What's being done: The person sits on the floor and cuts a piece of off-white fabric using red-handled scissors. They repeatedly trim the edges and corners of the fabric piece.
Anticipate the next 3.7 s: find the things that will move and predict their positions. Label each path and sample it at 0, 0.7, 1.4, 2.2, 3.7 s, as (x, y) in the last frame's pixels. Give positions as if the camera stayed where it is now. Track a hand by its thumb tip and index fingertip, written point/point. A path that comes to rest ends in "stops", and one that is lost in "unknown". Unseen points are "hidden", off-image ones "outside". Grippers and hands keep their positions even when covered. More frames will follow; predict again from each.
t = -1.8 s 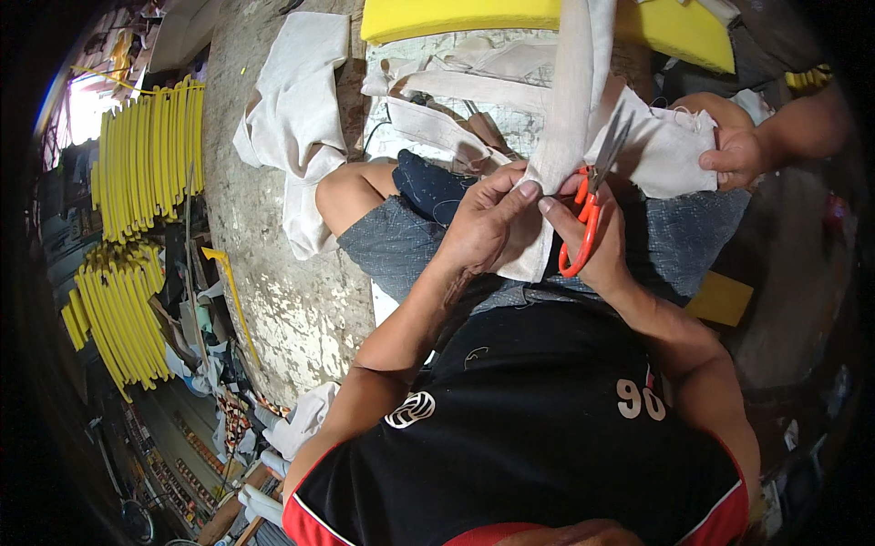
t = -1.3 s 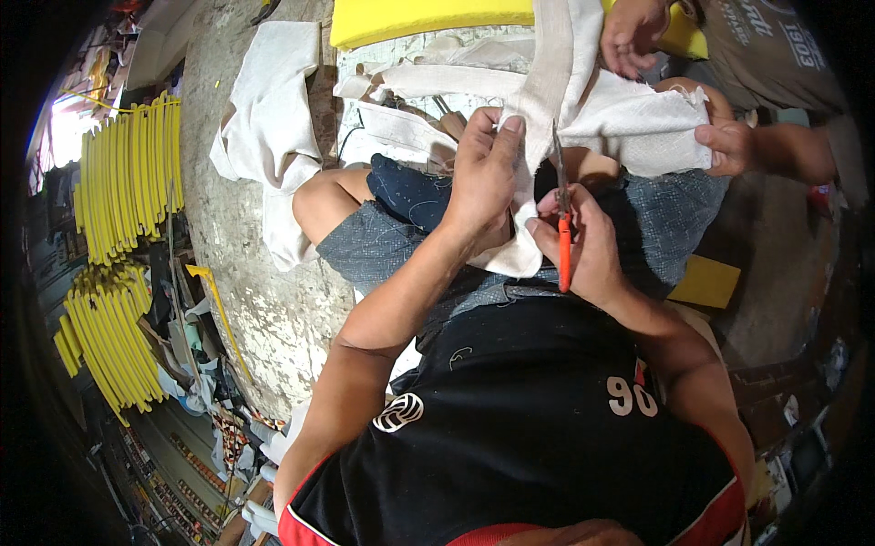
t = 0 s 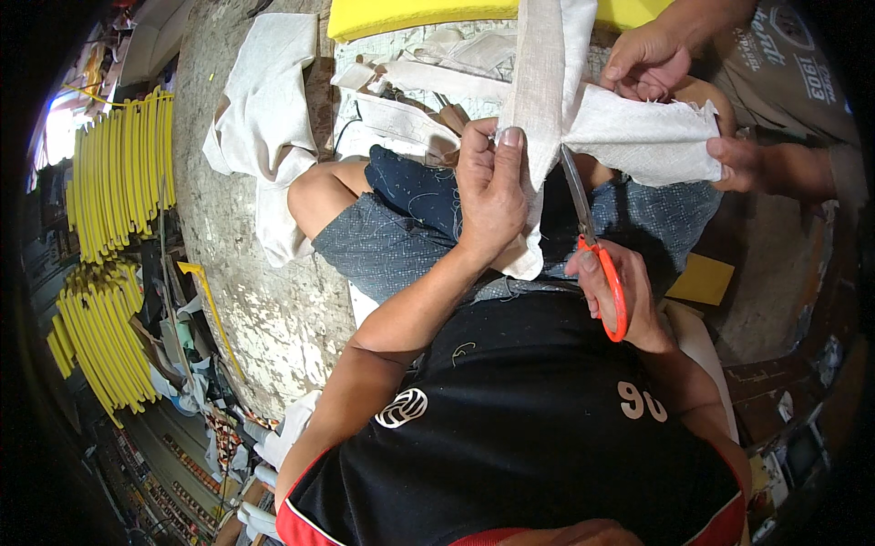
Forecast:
off-white fabric piece with hem strip: (567, 120) (571, 123) (583, 125) stops
left hand: (511, 129)/(516, 126) (515, 137)/(517, 135) (531, 141)/(535, 132) (528, 139)/(531, 129) (530, 142)/(530, 139)
right hand: (580, 255)/(584, 282) (577, 257)/(584, 282) (588, 254)/(592, 283) (598, 249)/(583, 275) (592, 244)/(581, 272)

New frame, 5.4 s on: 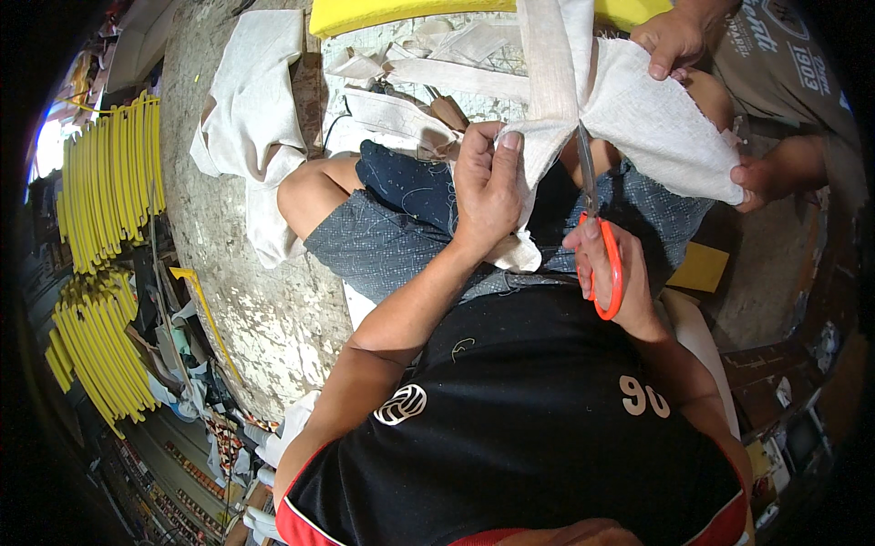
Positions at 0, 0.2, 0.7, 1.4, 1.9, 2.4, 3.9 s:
left hand: (512, 138)/(514, 132) (500, 131)/(502, 131) (503, 136)/(507, 137) (505, 138)/(508, 141) (495, 138)/(499, 139) stops

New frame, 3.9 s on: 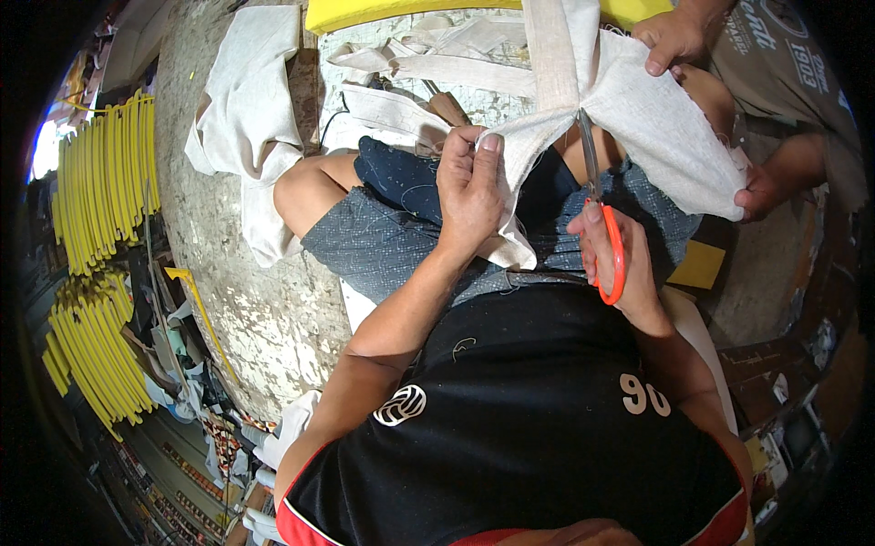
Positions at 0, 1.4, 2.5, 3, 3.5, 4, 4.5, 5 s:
red-handled scissors: (597, 201) (595, 189) (595, 185) (604, 144) (625, 172) (634, 207) stops
off-white fabric piece with hem strip: (588, 96) (587, 88) (588, 82) (607, 104) (631, 93) (633, 83) stops
left hand: (492, 137)/(496, 138) (484, 135)/(488, 136) (454, 124)/(460, 129) (523, 200)/(528, 202) (615, 96)/(625, 111) (598, 82)/(608, 97) (597, 73)/(608, 89) (600, 71)/(609, 87)
right hand: (587, 208)/(577, 237) (587, 196)/(576, 228) (580, 192)/(573, 220) (558, 154)/(571, 148) (583, 181)/(592, 175) (620, 218)/(609, 228) (634, 220)/(614, 242) (634, 215)/(613, 240)

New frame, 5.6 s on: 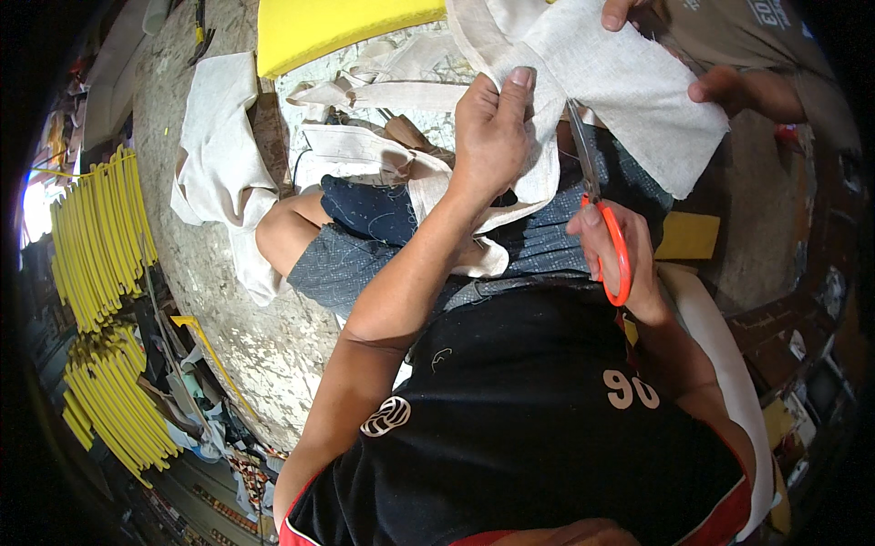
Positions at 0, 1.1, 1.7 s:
left hand: (525, 73)/(540, 88) (527, 80)/(533, 109) (526, 77)/(532, 103)

